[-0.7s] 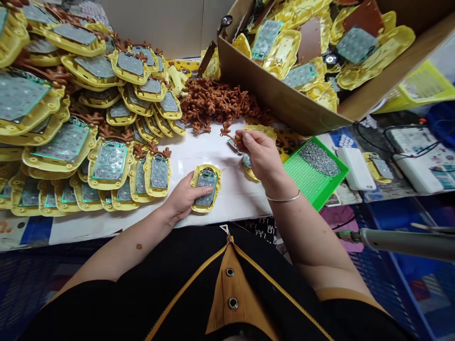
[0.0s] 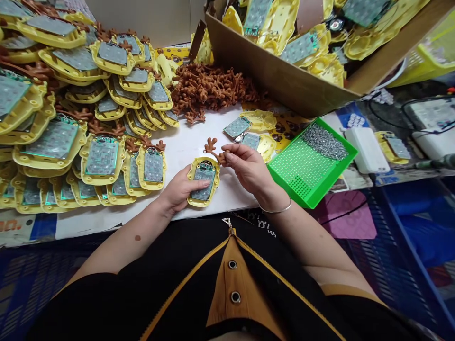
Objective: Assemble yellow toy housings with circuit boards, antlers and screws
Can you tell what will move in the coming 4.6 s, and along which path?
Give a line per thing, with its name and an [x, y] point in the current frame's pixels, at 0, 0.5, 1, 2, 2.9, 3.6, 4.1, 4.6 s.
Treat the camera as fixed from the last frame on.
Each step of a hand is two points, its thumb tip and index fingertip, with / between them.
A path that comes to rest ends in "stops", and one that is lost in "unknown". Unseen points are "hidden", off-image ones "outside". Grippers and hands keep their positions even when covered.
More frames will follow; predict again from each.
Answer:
yellow housing with fitted circuit board: [203, 182] [203, 181] [203, 185] [205, 187] outside hidden hidden hidden
brown plastic antlers: [215, 152] [212, 152] [213, 159] [215, 161] outside hidden hidden hidden
yellow housing shell: [259, 120] [259, 120] [259, 120] [259, 120] [259, 120] [259, 120] [247, 121] [226, 114]
circuit board with grey keypad: [237, 127] [237, 127] [237, 127] [237, 127] [237, 127] [237, 127] [237, 127] [224, 139]
left hand: [215, 183]/[210, 169] [215, 181]/[210, 168] [215, 187]/[213, 172] [218, 190]/[216, 174] outside unknown
right hand: [224, 154]/[222, 150] [222, 155]/[220, 151] [221, 161]/[218, 159] [220, 156]/[212, 152] [163, 188]/[172, 176] [243, 127]/[241, 119] [246, 136]/[253, 121] [247, 117]/[227, 98]

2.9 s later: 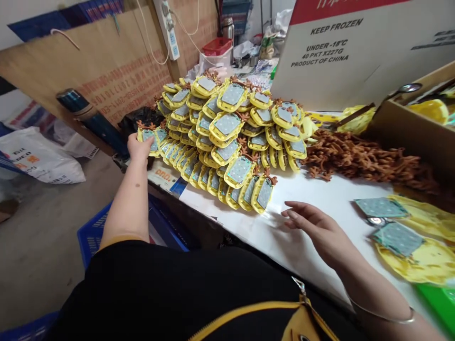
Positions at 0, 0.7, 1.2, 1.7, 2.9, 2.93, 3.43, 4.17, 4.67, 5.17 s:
yellow housing shell: [423, 218] [423, 218] [420, 204] [439, 189] [365, 205] [366, 205] [340, 192] [381, 206] [385, 223] [389, 239]
circuit board with grey keypad: [380, 207] [380, 207] [380, 207] [396, 210] [339, 237] [340, 236] [323, 231] [350, 244] [344, 210] [385, 286]
small round black speaker: [375, 221] hidden hidden [439, 215] outside outside outside [366, 226] outside outside
right hand: [290, 211]/[285, 205] [414, 207]/[411, 196] [401, 220]/[425, 208] outside/[436, 174] [344, 236]/[331, 202] [336, 234]/[325, 203] [326, 229]/[319, 201] [323, 220]/[328, 214] [407, 238]/[435, 236] [421, 246]/[441, 237]

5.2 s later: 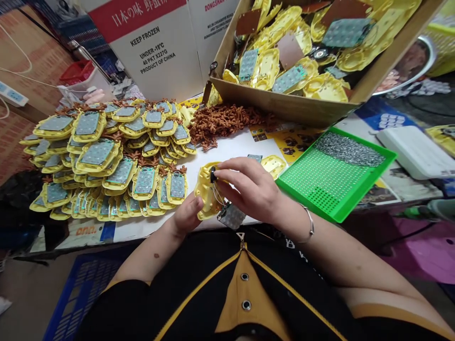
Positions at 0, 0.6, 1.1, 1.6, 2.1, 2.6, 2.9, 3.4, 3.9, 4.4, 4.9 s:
yellow housing shell: [208, 190] [214, 192] [217, 194] [216, 199] [216, 198] [210, 194] [213, 197] [222, 208] stops
circuit board with grey keypad: [232, 215] [238, 210] [235, 210] [232, 209] [235, 207] [232, 205] [242, 203] [235, 173] [240, 172] [241, 184] [230, 176]
small round black speaker: [213, 174] [220, 175] [221, 180] [218, 182] [214, 182] [208, 178] [213, 182] [224, 193] stops
left hand: [201, 195]/[223, 178] [206, 192]/[230, 189] [213, 193]/[224, 184] [222, 185]/[223, 181] [223, 182]/[221, 180] [218, 177]/[215, 177] [222, 181]/[218, 179] [236, 198]/[229, 191] [233, 196]/[228, 189] stops
right hand: [220, 184]/[212, 178] [223, 177]/[223, 176] [222, 182]/[222, 178] [222, 187]/[215, 181] [225, 187]/[220, 180] [226, 202]/[221, 182] [255, 220]/[238, 205] [231, 169]/[235, 179] [235, 171]/[242, 150] [246, 180]/[250, 178] [231, 174]/[231, 162]

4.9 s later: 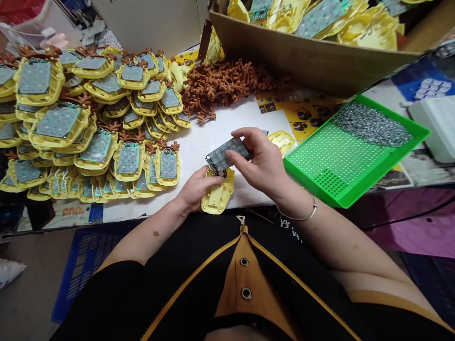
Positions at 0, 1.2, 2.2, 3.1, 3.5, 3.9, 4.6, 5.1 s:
yellow housing shell: [218, 190] [219, 189] [212, 182] [212, 183] [211, 184] [214, 189] [213, 187] [211, 183]
circuit board with grey keypad: [227, 155] [228, 161] [216, 182] [214, 185] [218, 179] [226, 166] [227, 172] [214, 183]
small round black speaker: [220, 172] [218, 172] [209, 165] [209, 166] [209, 167] [213, 172] [212, 170] [207, 167]
left hand: [227, 178]/[222, 171] [223, 180]/[225, 168] [217, 175]/[218, 165] [213, 173]/[215, 162] [216, 174]/[217, 165] [218, 176]/[220, 172] [215, 174]/[219, 169] [214, 174]/[216, 166]
right hand: [229, 153]/[230, 138] [225, 165]/[233, 157] [222, 193]/[217, 197] [218, 195]/[217, 199] [227, 184]/[221, 186] [227, 168]/[223, 167] [228, 175]/[222, 174] [221, 191]/[211, 191]

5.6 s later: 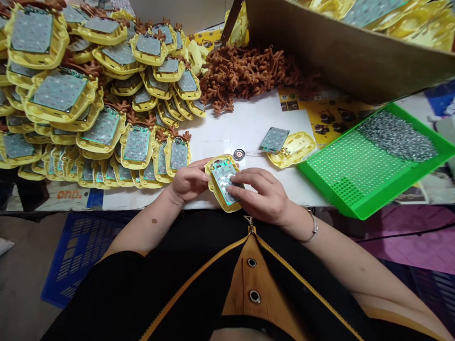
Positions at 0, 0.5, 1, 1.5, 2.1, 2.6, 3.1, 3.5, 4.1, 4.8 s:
yellow housing shell: [224, 183] [221, 181] [219, 181] [223, 177] [226, 176] [227, 175] [226, 175] [225, 174] [226, 173] [232, 171]
circuit board with grey keypad: [226, 182] [224, 183] [223, 185] [227, 181] [229, 179] [228, 177] [226, 177] [225, 176] [226, 176] [232, 173]
small round black speaker: [221, 163] [218, 165] [217, 165] [221, 163] [225, 160] [227, 158] [227, 158] [226, 157] [226, 158] [233, 154]
left hand: [212, 179]/[230, 163] [225, 176]/[233, 163] [224, 176]/[229, 164] [230, 173]/[228, 159] [239, 176]/[233, 158] [238, 174]/[233, 158] [236, 171]/[232, 158] [235, 171]/[231, 158] [236, 171]/[229, 158] [245, 169]/[239, 155]
right hand: [235, 192]/[226, 193] [232, 196]/[225, 193] [225, 207]/[218, 181] [222, 195]/[222, 157] [223, 197]/[229, 154] [220, 195]/[228, 153] [232, 187]/[236, 153] [231, 184]/[232, 157] [231, 184]/[234, 163] [251, 176]/[246, 167]

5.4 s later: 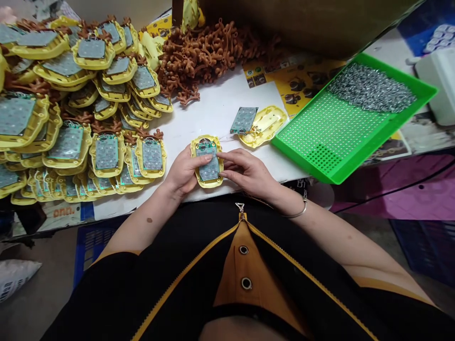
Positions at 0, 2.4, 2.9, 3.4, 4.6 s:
yellow housing shell: [207, 161] [277, 168] [276, 169] [274, 170] [273, 171]
circuit board with grey keypad: [208, 164] [276, 172] stops
small round black speaker: [205, 144] [286, 153] [284, 152] hidden hidden
left hand: [217, 157]/[212, 145] [297, 168]/[286, 155] [294, 171]/[289, 157] stops
right hand: [219, 175]/[213, 155] [397, 108]/[417, 87] unknown

